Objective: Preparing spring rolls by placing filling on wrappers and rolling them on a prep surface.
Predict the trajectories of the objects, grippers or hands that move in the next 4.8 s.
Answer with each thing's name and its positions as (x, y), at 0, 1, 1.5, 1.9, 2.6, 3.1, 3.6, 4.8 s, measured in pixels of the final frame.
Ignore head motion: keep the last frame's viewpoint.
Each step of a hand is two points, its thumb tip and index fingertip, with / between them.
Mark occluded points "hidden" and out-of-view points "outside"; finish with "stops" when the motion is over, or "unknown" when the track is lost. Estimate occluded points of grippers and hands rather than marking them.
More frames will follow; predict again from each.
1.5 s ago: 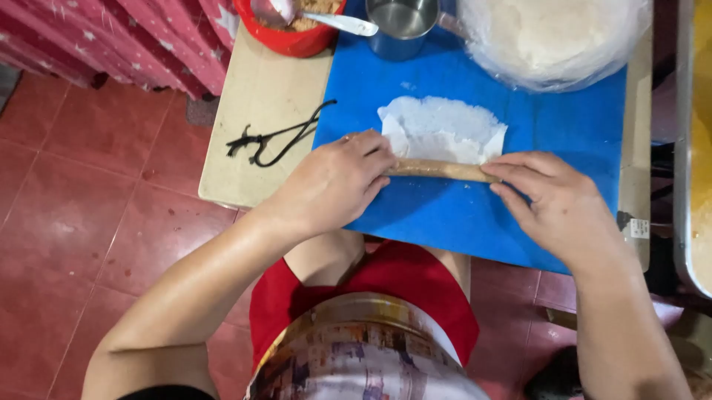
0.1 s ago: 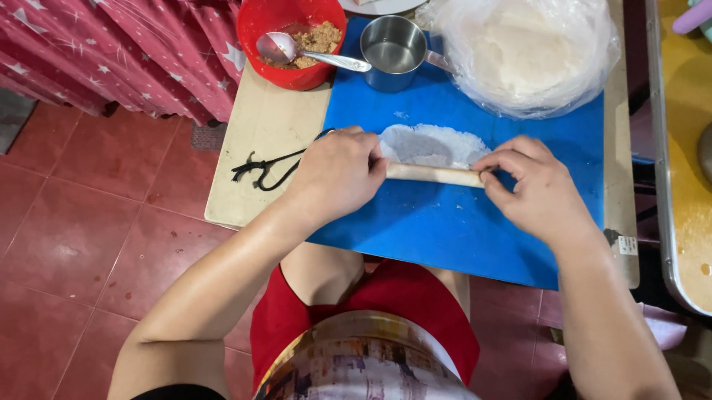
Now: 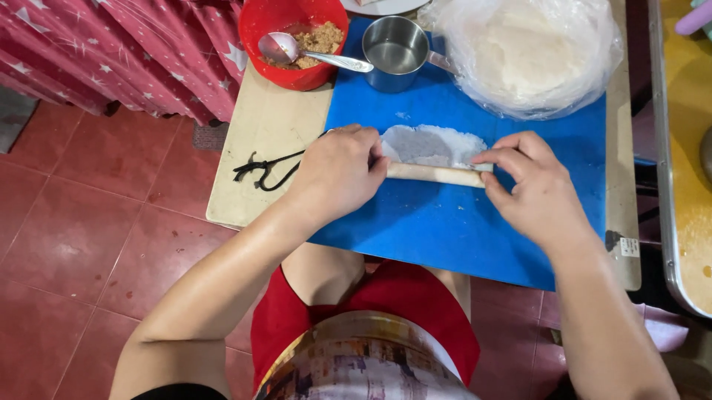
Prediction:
left hand: (385, 160)/(372, 163) (393, 133)/(402, 112) (455, 94)/(390, 95) (391, 139)/(416, 143) (468, 47)/(433, 60) (446, 85)/(400, 78) (467, 91)/(423, 67) (473, 108)/(468, 122)
right hand: (484, 176)/(474, 161) (393, 226)/(426, 175) (392, 228)/(425, 175) (393, 228)/(426, 174) (393, 228)/(425, 178) stops

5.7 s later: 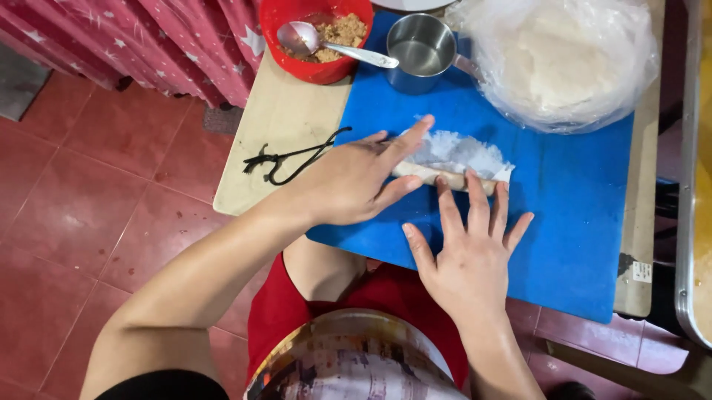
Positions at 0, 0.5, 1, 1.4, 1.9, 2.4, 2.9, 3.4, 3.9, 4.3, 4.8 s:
spring roll: (448, 177) (453, 177) (451, 176) (456, 178) (450, 175) (448, 161) (447, 147) (451, 142) (446, 126) stops
left hand: (417, 183)/(430, 119) (388, 144)/(396, 98) (385, 146)/(394, 142) (426, 180)/(423, 161) (408, 172)/(406, 163) (413, 145)/(404, 145) (416, 150)/(420, 136) (418, 140)/(415, 133) (412, 142)/(423, 113) (412, 126)/(421, 113) (409, 117)/(418, 110)
right hand: (405, 228)/(439, 185) (405, 230)/(440, 179) (407, 229)/(441, 180) (408, 230)/(443, 184) (411, 225)/(443, 174) (405, 201)/(444, 149) (409, 174)/(447, 119) (396, 210)/(446, 146) (410, 170)/(447, 112) (511, 158)/(518, 125) (490, 142)/(490, 124)

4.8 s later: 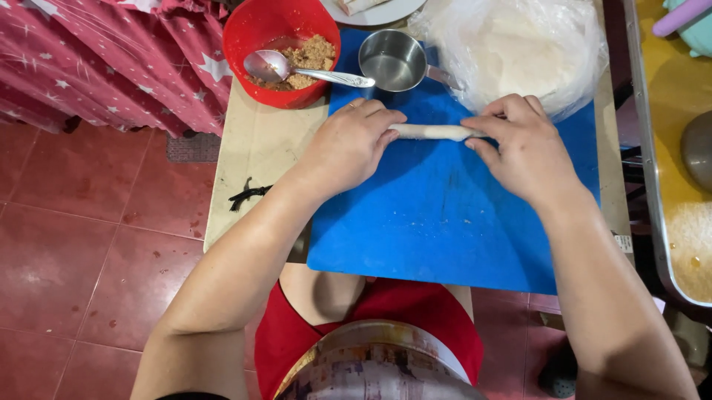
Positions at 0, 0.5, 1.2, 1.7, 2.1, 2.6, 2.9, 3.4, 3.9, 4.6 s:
spring roll: (429, 132) (447, 155) (471, 149) (473, 151) (447, 155) (496, 150) (485, 153) (471, 157) (487, 165) (488, 169)
left hand: (395, 130)/(402, 121) (403, 149)/(408, 144) (486, 150)/(487, 151) (480, 142)/(483, 145) (458, 55)/(433, 68) (517, 124)/(547, 88) (473, 185)/(521, 138) (476, 158)/(480, 156) (485, 177)/(481, 166) (467, 183)/(477, 168)
right hand: (473, 142)/(471, 126) (487, 167)/(487, 142) (497, 146)/(501, 135) (496, 140)/(500, 137) (495, 142)/(496, 140) (498, 144)/(501, 141) (496, 148)/(502, 144) (501, 152)/(504, 144) (502, 151)/(495, 146) (483, 187)/(490, 159)

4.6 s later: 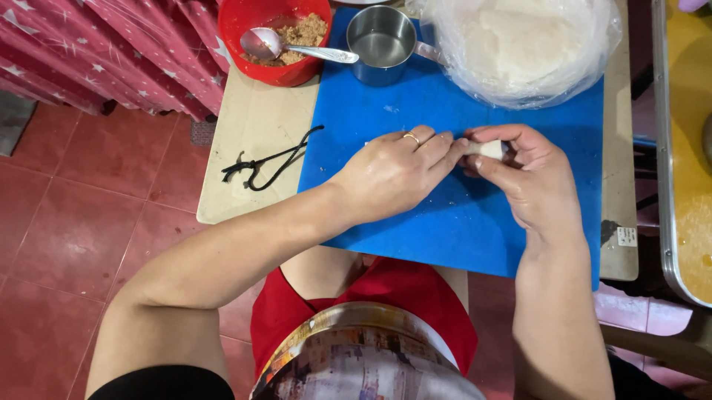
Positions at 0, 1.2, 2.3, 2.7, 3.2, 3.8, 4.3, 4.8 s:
spring roll: (469, 148) (445, 154) (443, 145) (461, 148) (461, 142) (458, 151) (457, 152) (463, 154)
left hand: (444, 159)/(456, 145) (427, 157)/(444, 144) (409, 146)/(419, 108) (443, 154)/(446, 147) (459, 153)/(462, 137) (477, 146)/(480, 149) (473, 155)/(483, 156) (487, 148)/(493, 160)
right hand: (467, 167)/(475, 139) (460, 159)/(458, 146) (518, 131)/(518, 113) (540, 128)/(540, 105) (497, 136)/(510, 111) (493, 144)/(511, 102) (493, 146)/(518, 103) (493, 151)/(504, 116)

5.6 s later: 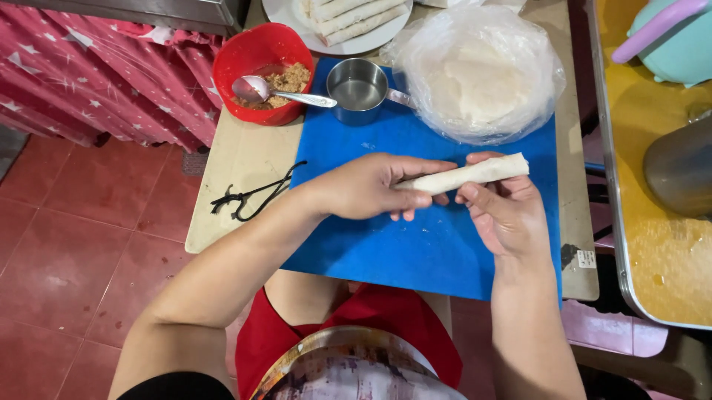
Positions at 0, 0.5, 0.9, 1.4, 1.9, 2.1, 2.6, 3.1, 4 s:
spring roll: (458, 177) (472, 187) (473, 182) (462, 175) (458, 166) (445, 160) outside outside outside
left hand: (428, 202)/(453, 166) (428, 206)/(456, 175) (429, 198)/(459, 171) (425, 207)/(445, 164) (425, 173)/(436, 154) (418, 153)/(427, 144) outside outside (500, 112)/(500, 79)
right hand: (467, 192)/(475, 159) (476, 191)/(498, 173) (487, 190)/(512, 137) (487, 172)/(489, 159) (488, 163)/(504, 156) (530, 152)/(540, 148) (514, 166)/(506, 152) (505, 176)/(495, 161) (526, 161)/(522, 150)

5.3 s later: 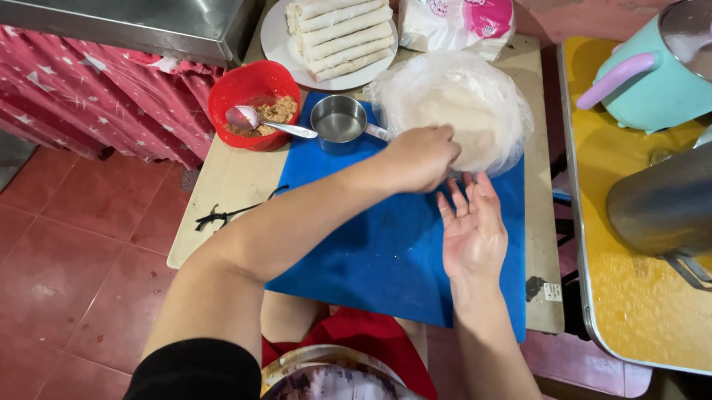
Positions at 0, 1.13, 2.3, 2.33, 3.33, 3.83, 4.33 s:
thin round spring roll wrapper: (458, 122) (485, 118) (465, 142) (465, 141) (455, 143) (454, 149) (465, 162)
right hand: (480, 194)/(481, 173) (516, 185)/(503, 160) (471, 188)/(476, 184) (472, 187)/(477, 185) (447, 196)/(458, 189) (460, 192)/(468, 191) (491, 205)/(496, 193)

